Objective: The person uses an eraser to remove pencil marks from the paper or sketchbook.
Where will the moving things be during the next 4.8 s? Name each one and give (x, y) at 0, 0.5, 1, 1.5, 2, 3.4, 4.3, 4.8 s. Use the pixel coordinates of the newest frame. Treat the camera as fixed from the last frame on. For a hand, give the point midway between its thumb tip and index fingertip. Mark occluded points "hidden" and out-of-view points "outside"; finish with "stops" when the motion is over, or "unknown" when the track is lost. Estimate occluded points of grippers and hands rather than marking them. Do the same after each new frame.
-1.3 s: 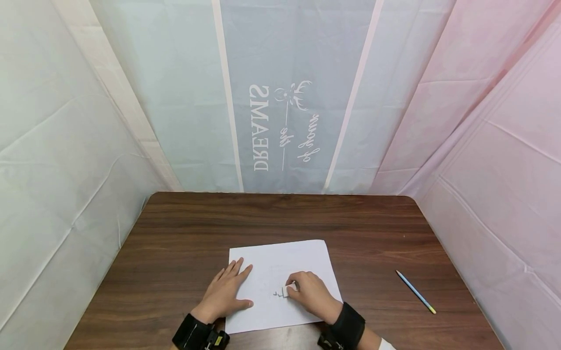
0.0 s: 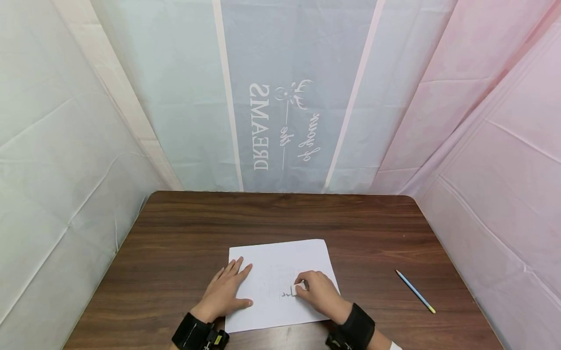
white eraser: (296, 290) (299, 289) (303, 289) (305, 288) (308, 289) (277, 270) (266, 265) (270, 265)
right hand: (300, 291) (303, 291) (307, 291) (310, 291) (313, 291) (279, 269) (269, 265) (273, 265)

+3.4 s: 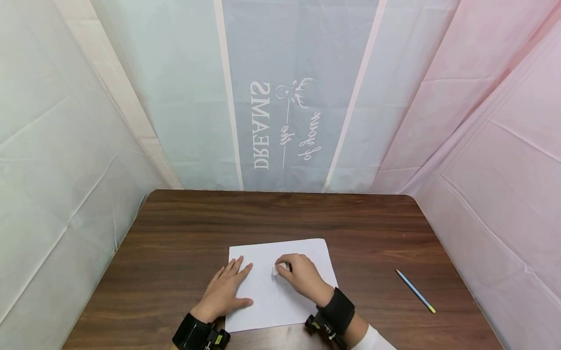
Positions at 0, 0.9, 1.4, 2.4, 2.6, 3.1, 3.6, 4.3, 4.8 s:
white eraser: (277, 269) (266, 265) (270, 264) (280, 264) (281, 263) (286, 264) (291, 263) (296, 263) (301, 263)
right hand: (279, 269) (269, 264) (273, 264) (284, 264) (286, 265) (291, 264) (295, 265) (302, 264) (306, 265)

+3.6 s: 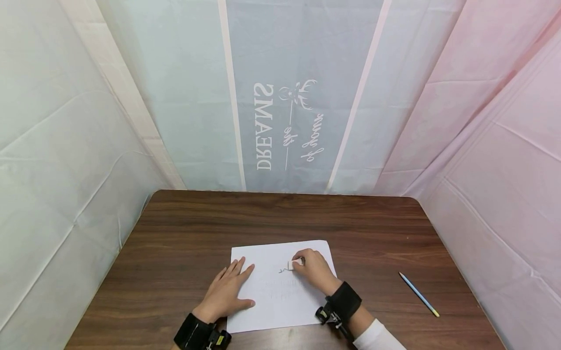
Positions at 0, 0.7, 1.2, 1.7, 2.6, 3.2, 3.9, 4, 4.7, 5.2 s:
white eraser: (293, 264) (298, 264) (303, 264) (308, 264) stops
right hand: (297, 266) (304, 265) (308, 266) (313, 266) (318, 267) (317, 267) stops

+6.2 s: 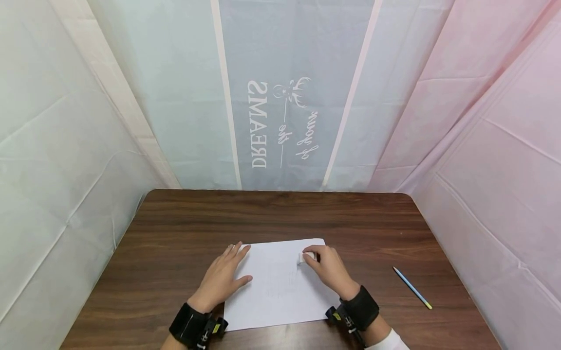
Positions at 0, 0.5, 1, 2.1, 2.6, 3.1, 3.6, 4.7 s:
white eraser: (303, 258) (303, 257) (302, 257) (301, 254) (299, 254) (299, 254) (295, 255) (274, 272)
white sheet of paper: (280, 282) (280, 282) (281, 283) (279, 292) (276, 300) stops
left hand: (253, 265) (252, 260) (258, 273) (257, 291) (254, 301) (251, 305) (261, 281) (272, 275)
right hand: (307, 258) (306, 257) (305, 257) (304, 255) (303, 254) (303, 254) (299, 254) (275, 271)

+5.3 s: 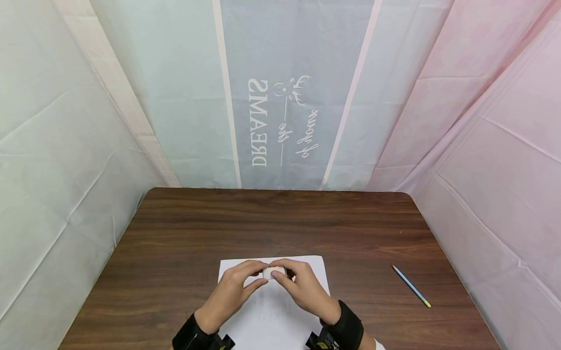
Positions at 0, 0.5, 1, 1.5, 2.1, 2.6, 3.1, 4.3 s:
white eraser: (273, 272) (270, 263) (269, 245) (270, 230) (270, 225) (269, 227) (270, 231) (268, 232)
left hand: (271, 278) (267, 268) (267, 250) (268, 235) (269, 228) (269, 231) stops
right hand: (272, 273) (272, 267) (271, 250) (272, 234) stops

